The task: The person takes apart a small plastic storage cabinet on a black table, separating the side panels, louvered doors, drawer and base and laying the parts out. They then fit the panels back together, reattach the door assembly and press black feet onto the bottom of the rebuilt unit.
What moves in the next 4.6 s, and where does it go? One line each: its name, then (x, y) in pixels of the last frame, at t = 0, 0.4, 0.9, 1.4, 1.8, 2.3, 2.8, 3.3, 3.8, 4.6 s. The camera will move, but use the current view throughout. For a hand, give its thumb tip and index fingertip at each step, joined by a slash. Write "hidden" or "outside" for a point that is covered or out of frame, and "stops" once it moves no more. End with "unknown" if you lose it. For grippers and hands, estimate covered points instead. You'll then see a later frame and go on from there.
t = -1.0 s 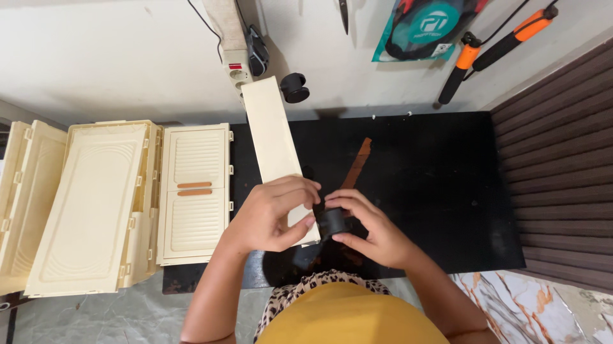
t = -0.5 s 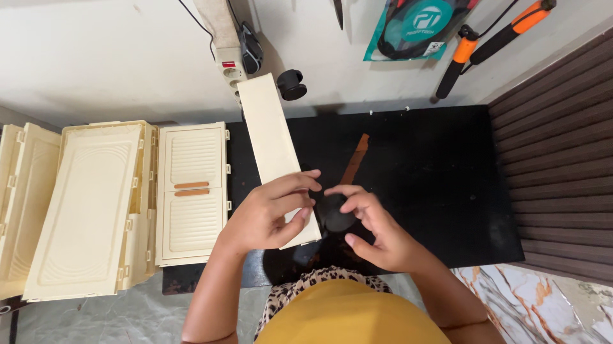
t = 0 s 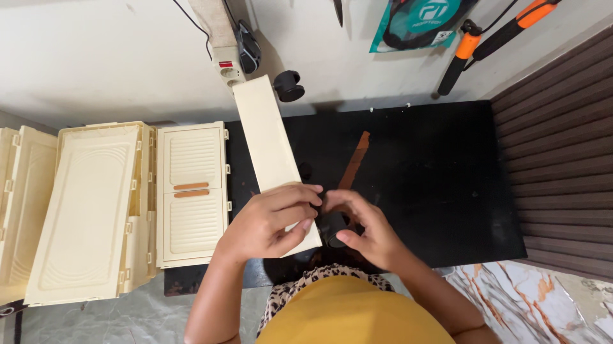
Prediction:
cream plastic cabinet base: (276, 163) (274, 164) (273, 163) (278, 164) (280, 162) (279, 160) (281, 160) (281, 158) (284, 157) (287, 157)
black caster wheel: (333, 227) (335, 213) (338, 235) (335, 216) (345, 219) (344, 226) (341, 231) (341, 233) (342, 229) (339, 221)
left hand: (308, 218)/(309, 217) (310, 219)/(311, 218) (307, 219)/(308, 218) (313, 217)/(311, 215) (314, 216)/(318, 208) (314, 227)/(318, 209) (315, 232)/(313, 215) (314, 235)/(315, 217) (318, 232)/(318, 213) (319, 231)/(324, 211)
right hand: (337, 235)/(330, 200) (343, 245)/(333, 225) (343, 259)/(340, 238) (341, 235)/(329, 197) (340, 241)/(343, 195) (337, 244)/(349, 219) (329, 247)/(323, 227) (331, 246)/(325, 231) (332, 246)/(326, 228) (338, 233)/(340, 225)

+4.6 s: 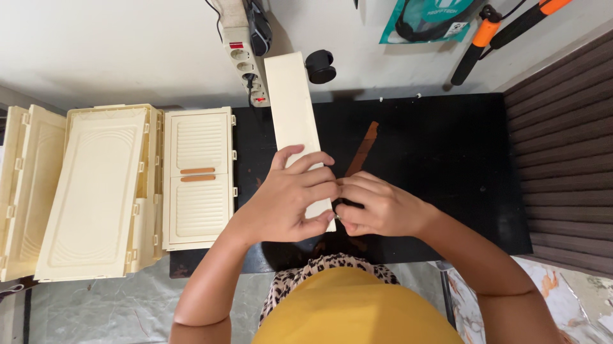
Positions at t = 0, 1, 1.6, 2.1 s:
cream plastic cabinet base: (299, 141) (307, 131) (306, 144) (301, 152)
black caster wheel: (349, 207) (364, 211) stops
left hand: (329, 217)/(335, 197) (338, 205)/(339, 191) (335, 206)/(333, 194) (330, 232)/(333, 219)
right hand: (346, 220)/(349, 212) (362, 196)/(357, 201) (355, 217)/(362, 202) (357, 199)/(365, 187)

